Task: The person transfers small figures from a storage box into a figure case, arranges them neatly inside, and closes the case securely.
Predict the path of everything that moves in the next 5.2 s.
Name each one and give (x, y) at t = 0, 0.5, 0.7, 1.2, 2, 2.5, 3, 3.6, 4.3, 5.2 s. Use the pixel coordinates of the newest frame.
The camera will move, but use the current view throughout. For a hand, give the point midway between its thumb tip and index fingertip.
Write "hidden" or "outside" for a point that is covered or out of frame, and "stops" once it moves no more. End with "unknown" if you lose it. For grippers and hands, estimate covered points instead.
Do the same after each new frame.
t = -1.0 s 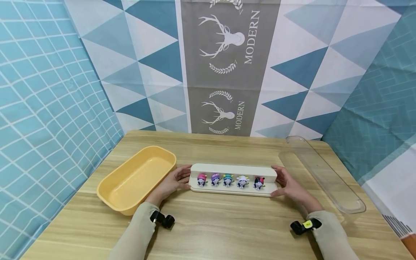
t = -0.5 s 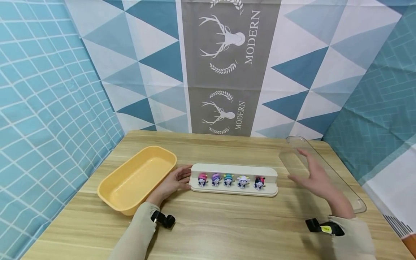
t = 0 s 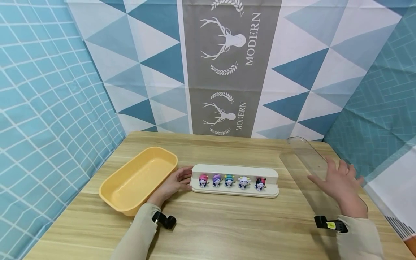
clear plastic case lid: (322, 176) (322, 175) (323, 175) (326, 171) (289, 142) (260, 144) (245, 157) (236, 166) (237, 170) (237, 172)
right hand: (317, 167) (317, 169) (317, 169) (320, 164) (285, 142) (260, 148) (245, 156) (235, 163) (234, 166) (233, 169)

